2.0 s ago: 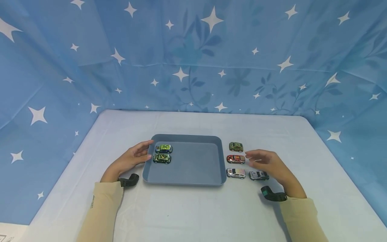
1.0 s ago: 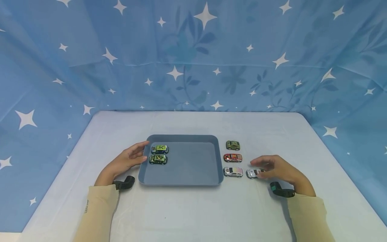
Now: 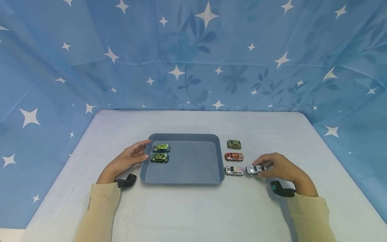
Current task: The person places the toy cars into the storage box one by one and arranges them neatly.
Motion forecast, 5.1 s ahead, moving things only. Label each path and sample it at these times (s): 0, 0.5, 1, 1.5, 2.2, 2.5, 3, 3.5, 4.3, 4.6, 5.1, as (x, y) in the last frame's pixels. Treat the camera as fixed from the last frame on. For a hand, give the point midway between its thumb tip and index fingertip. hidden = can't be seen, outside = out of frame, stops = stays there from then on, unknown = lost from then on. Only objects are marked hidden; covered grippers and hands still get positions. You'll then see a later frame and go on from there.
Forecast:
silver and green toy car: (255, 169) (249, 167) (238, 163) (226, 161) (209, 163) (203, 163) (191, 165) (182, 166) (172, 167) (168, 167) (164, 167)
right hand: (259, 173) (251, 169) (242, 165) (230, 163) (214, 165) (206, 166) (193, 168) (184, 169) (173, 169) (170, 169) (166, 168)

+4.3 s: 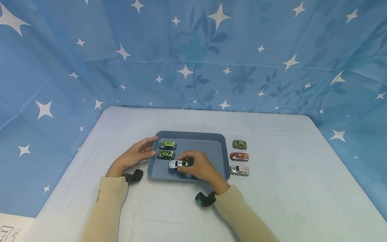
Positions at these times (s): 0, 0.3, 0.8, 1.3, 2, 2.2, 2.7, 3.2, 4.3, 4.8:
silver and green toy car: (179, 164) (175, 164) (172, 164) (168, 164) (164, 164) stops
right hand: (180, 166) (177, 166) (173, 165) (168, 165) (164, 166) (164, 166) (164, 166) (168, 165) (182, 167) (190, 167)

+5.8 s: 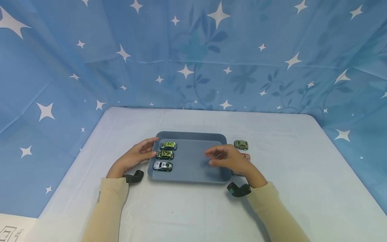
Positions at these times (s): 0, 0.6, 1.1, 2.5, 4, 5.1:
right hand: (211, 159) (226, 152) (237, 147) (247, 142) stops

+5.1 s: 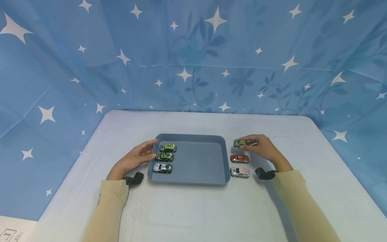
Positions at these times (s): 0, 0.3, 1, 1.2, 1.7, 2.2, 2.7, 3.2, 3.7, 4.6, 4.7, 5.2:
olive camouflage toy car: (240, 143) (239, 143) (234, 144) (232, 143) (227, 143) (222, 145) (216, 144) (210, 143) (205, 144) (196, 145) (196, 145) (193, 147)
right hand: (243, 144) (242, 144) (237, 144) (235, 144) (230, 145) (226, 145) (219, 146) (213, 145) (207, 145) (198, 147) (197, 147) (195, 148)

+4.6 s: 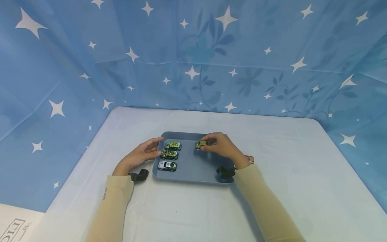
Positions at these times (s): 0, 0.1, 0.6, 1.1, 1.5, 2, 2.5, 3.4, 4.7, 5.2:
right hand: (204, 146) (203, 146) (200, 147) (198, 146) (198, 147) (198, 147) (198, 146) (202, 145) (216, 148) (220, 148)

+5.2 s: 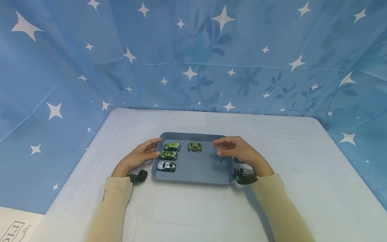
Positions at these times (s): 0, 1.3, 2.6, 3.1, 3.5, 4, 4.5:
right hand: (218, 149) (242, 149) (247, 152) (247, 155) (246, 158) stops

